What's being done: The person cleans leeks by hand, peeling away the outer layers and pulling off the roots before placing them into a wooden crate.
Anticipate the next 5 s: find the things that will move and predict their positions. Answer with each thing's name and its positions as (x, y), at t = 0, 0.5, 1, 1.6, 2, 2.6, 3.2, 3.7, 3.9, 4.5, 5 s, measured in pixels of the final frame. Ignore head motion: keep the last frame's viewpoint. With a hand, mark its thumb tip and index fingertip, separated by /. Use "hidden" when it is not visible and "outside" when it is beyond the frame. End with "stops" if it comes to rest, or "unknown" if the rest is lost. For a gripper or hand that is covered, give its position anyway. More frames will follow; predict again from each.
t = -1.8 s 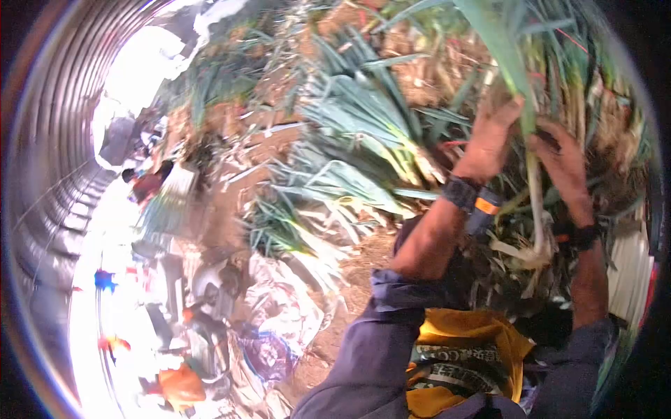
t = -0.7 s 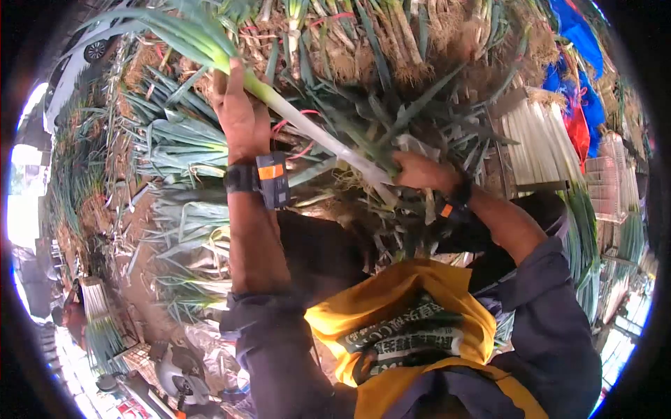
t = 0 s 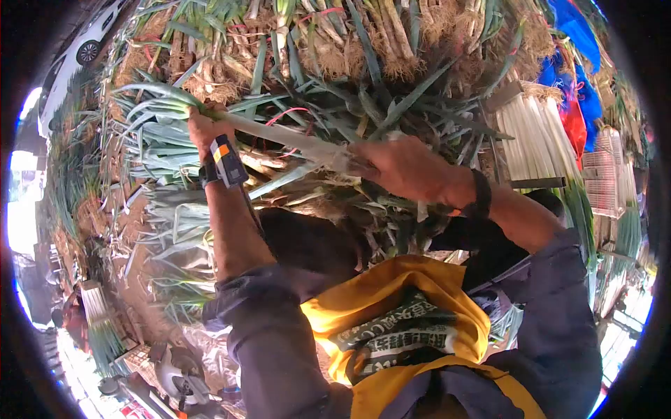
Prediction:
leek with long white stem: (229, 118) (220, 116) (203, 120) (208, 109) (214, 105) (204, 100) (220, 95) (212, 97) (224, 94) (215, 99) (226, 101)
left hand: (197, 106)/(206, 106) (182, 109)/(195, 110) (161, 122)/(173, 115) (156, 113)/(169, 108) (165, 105)/(183, 100) (147, 97)/(169, 74) (162, 80)/(186, 57) (150, 83)/(180, 53) (147, 81)/(188, 41) (141, 96)/(185, 39) (137, 106)/(184, 37)
right hand: (360, 175)/(358, 156) (440, 206)/(440, 189) (499, 95)/(492, 92) (355, 139)/(346, 129) (388, 203)/(389, 192) (388, 143)/(385, 134) (332, 146)/(331, 136) (383, 96)/(376, 79) (336, 140)/(331, 132) (322, 161)/(318, 149) (321, 158)/(320, 140)

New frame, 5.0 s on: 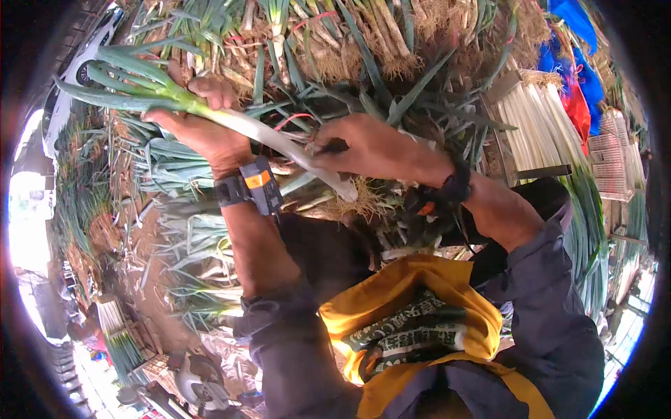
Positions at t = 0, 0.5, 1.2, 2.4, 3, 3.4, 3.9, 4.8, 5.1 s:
leek with long white stem: (225, 117) (224, 126) (182, 137) (227, 130) (297, 72) (513, 15) (594, 167) (579, 161) (579, 161)
left hand: (141, 129)/(179, 59) (136, 132)/(169, 72) (136, 142)/(152, 119) (174, 127)/(194, 122) (237, 73)/(245, 61) (367, 48)/(382, 42) (411, 61)/(416, 60) (428, 61)/(428, 66) (443, 83)/(443, 79)
right hand: (322, 165)/(320, 148) (338, 139)/(340, 124) (335, 163)/(338, 164) (368, 212)/(366, 210) (372, 87)/(356, 89) (492, 10)/(483, 7) (598, 172)/(599, 166) (585, 183)/(594, 187) (575, 214)/(581, 207)

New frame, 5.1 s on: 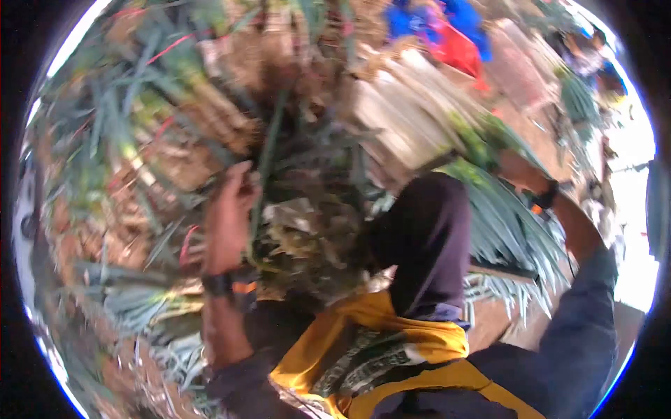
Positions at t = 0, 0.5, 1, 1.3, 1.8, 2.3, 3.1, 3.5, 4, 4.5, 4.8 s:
thick leek with broad green leaves: (201, 92) (201, 92) (193, 88) (180, 121) (184, 198) (177, 235) (133, 275) (149, 241) (156, 258) (140, 249) (136, 262)
left hand: (244, 179)/(248, 168) (215, 197)/(231, 187) (177, 202)/(191, 193) (172, 195)/(185, 185) (159, 220)/(158, 200) (130, 257)/(129, 227) (96, 295)/(91, 281) (100, 276)/(104, 246) (115, 271)/(116, 246) (111, 267)/(111, 252) (104, 282)/(101, 268)
right hand: (492, 176)/(499, 160) (301, 97)/(302, 81) (214, 124)/(225, 117) (216, 159)/(205, 159) (263, 298)/(262, 266) (176, 271)/(180, 248) (283, 267)/(279, 255) (140, 275)/(126, 251) (140, 294)/(138, 270) (183, 257)/(174, 240) (308, 223)/(305, 210)

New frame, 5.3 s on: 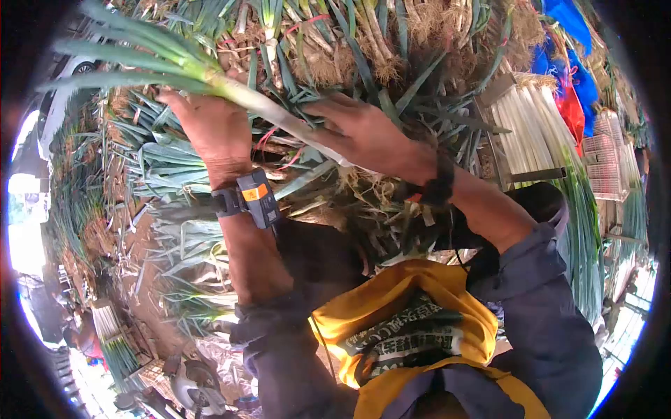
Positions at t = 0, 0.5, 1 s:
thick leek with broad green leaves: (233, 90) (265, 87) (282, 108)
left hand: (177, 87)/(204, 56) (222, 63)/(248, 48) (254, 69)/(253, 55)
right hand: (316, 137)/(307, 108) (259, 93)/(265, 66) (280, 110)/(292, 90)

